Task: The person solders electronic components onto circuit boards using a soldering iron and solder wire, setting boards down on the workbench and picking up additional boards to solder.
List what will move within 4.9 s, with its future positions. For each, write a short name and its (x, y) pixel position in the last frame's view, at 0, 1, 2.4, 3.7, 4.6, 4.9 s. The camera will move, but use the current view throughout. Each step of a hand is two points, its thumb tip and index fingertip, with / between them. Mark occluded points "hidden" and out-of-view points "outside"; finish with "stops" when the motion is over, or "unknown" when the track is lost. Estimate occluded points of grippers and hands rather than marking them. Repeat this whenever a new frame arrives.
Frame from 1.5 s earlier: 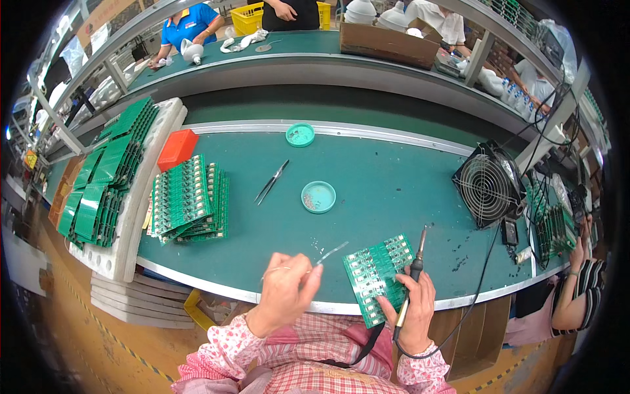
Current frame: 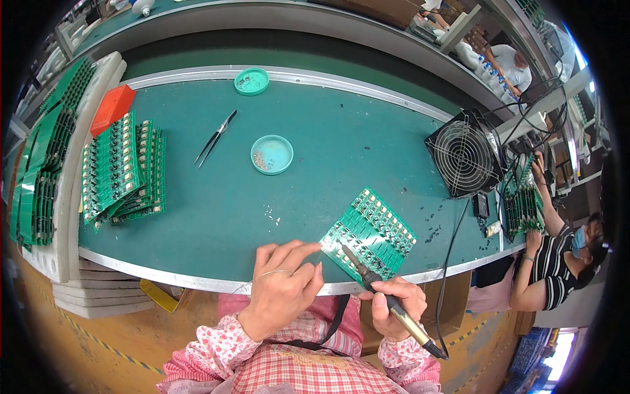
soldering iron with black and gold handle: (387, 295) (363, 302) (371, 303) (382, 307) (358, 315) (376, 311)
left hand: (316, 269)/(304, 281) (321, 267)/(311, 275) (320, 267)/(311, 275) (325, 271)/(315, 278) stops
right hand: (368, 292)/(378, 285) (349, 293)/(355, 286) (353, 291)/(360, 285) (366, 297)/(372, 291) (349, 302)/(348, 298) (362, 301)/(368, 296)

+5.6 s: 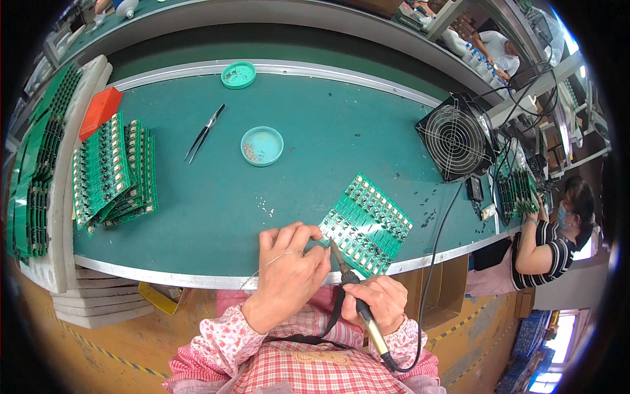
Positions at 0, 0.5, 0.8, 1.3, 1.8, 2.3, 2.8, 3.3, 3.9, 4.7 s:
soldering iron with black and gold handle: (359, 302) (384, 293) (377, 286) (353, 298) (350, 300) (362, 279) (408, 246) (397, 237) (396, 235) (470, 250)
thin solder wire: (291, 251) (282, 243) (283, 244) (285, 242) (285, 242) (294, 284) (279, 269) (281, 266) (281, 265) (274, 269)
left hand: (323, 256)/(316, 260) (317, 252)/(307, 258) (317, 251)/(308, 257) (318, 250)/(310, 254) (317, 251)/(307, 257) (330, 297)/(315, 296) (318, 267)/(308, 279) (317, 266)/(308, 278) (318, 264)/(310, 275) (313, 265)/(306, 275)
right hand: (350, 289)/(352, 284) (363, 283)/(371, 276) (355, 277)/(364, 270) (340, 285)/(343, 279) (338, 285)/(339, 282) (347, 288)/(340, 279) (411, 236)/(401, 240) (400, 225)/(390, 232) (399, 224)/(388, 231) (479, 239)/(467, 239)

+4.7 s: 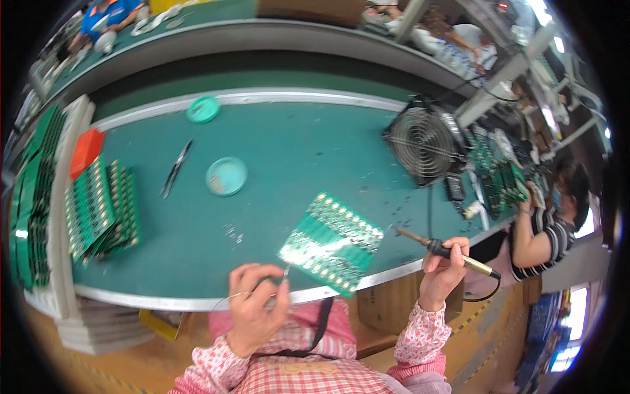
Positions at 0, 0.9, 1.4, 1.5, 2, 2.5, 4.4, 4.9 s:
soldering iron with black and gold handle: (448, 254) (428, 274) (367, 311) (363, 310) (354, 309) (339, 321) (342, 326) (379, 283)
thin solder wire: (246, 293) (252, 293) (260, 298) (261, 297) (262, 294) (265, 292) (269, 291) (266, 287)
left hand: (283, 286)/(277, 296) (286, 288)/(283, 296) (294, 289)/(288, 297) (292, 287)/(288, 293) (295, 286)/(289, 294) (297, 284)/(290, 290) (302, 287)/(295, 294) (302, 285)/(294, 293)
right hand: (456, 242)/(444, 244) (416, 263)/(423, 255) (344, 304)/(354, 299) (340, 303)/(350, 297) (331, 302)/(341, 296) (326, 308)/(328, 307) (330, 317)/(330, 314) (367, 278)/(368, 276)

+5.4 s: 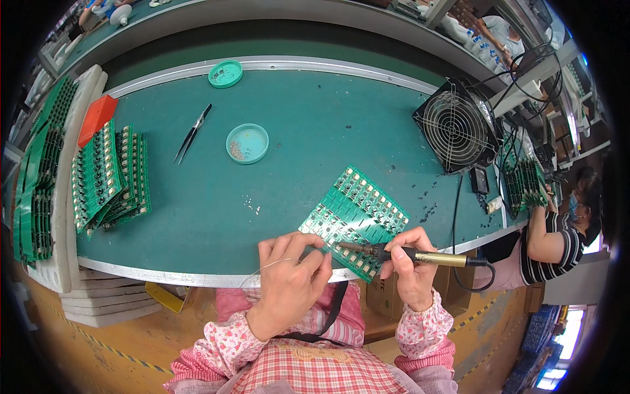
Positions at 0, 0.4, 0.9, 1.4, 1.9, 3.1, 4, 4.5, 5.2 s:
soldering iron with black and gold handle: (404, 254) (403, 253) (408, 272) (392, 267) (400, 253) (372, 265) (397, 294) (388, 295) (381, 294)
thin solder wire: (285, 259) (286, 258) (284, 259) (299, 268) (292, 267) (297, 270) (283, 281) stops
left hand: (324, 259)/(316, 267) (323, 258)/(316, 265) (322, 258)/(315, 266) (340, 272)/(328, 275) (330, 272)/(320, 273) (333, 278)/(323, 277) (316, 274)/(311, 281) (316, 269)/(312, 274) (320, 268)/(315, 274)
right hand: (392, 247)/(391, 247) (388, 249)/(388, 248) (383, 264)/(389, 262) (374, 266)/(377, 255) (375, 262)/(386, 249) (352, 271)/(357, 265) (382, 291)/(392, 284) (368, 289)/(376, 282) (361, 286)/(369, 281)

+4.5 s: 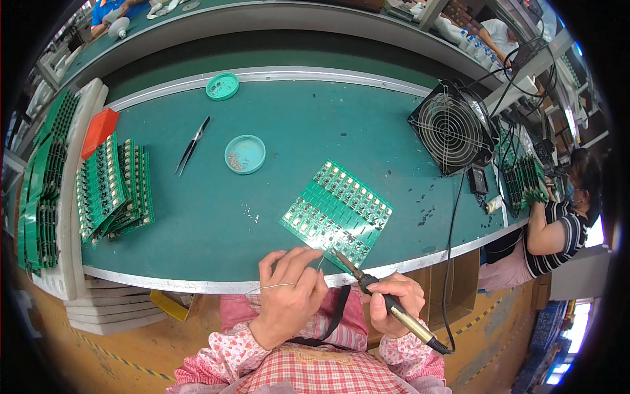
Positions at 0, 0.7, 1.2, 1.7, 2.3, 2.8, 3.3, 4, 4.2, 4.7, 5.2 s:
soldering iron with black and gold handle: (386, 298) (379, 298) (359, 311) (394, 302) (383, 304) (362, 316) (390, 307) (384, 305) (379, 305) (364, 315) (362, 315)
right hand: (366, 294)/(374, 286) (360, 291)/(367, 285) (350, 304)/(348, 298) (378, 298)/(386, 292) (367, 298)/(374, 292) (350, 308)/(352, 302) (375, 305)/(380, 301) (369, 300)/(377, 293) (367, 299)/(373, 292) (352, 304)/(356, 301) (350, 306)/(353, 301)

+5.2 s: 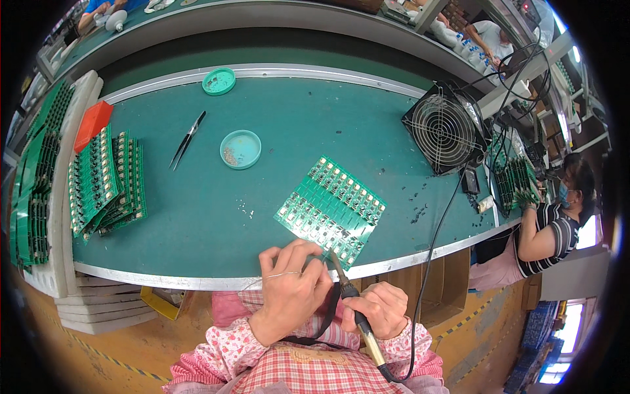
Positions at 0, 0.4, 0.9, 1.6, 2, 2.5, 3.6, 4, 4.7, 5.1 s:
soldering iron with black and gold handle: (357, 311) (363, 309) (366, 307) (385, 297) (375, 300) (374, 303) (400, 247) (389, 242) (394, 242) (399, 276)
thin solder wire: (288, 272) (289, 271) (287, 272) (293, 271) (294, 267) (293, 266) (275, 260) (279, 261) (279, 259) (286, 267)
left hand: (320, 270)/(315, 275) (320, 271)/(315, 274) (319, 271)/(314, 275) (325, 268)/(320, 272) (325, 266)/(321, 266) (323, 266)/(320, 269) (310, 262)/(304, 268) (311, 262)/(305, 268) (311, 260)/(305, 267) (316, 268)/(310, 273)
right hand: (345, 302)/(348, 297) (350, 298)/(353, 294) (351, 298)/(354, 295) (370, 293)/(376, 287) (362, 293)/(366, 289) (363, 295)/(367, 293) (401, 237)/(393, 240) (390, 232)/(382, 237) (392, 233)/(383, 238) (397, 268)/(391, 268)

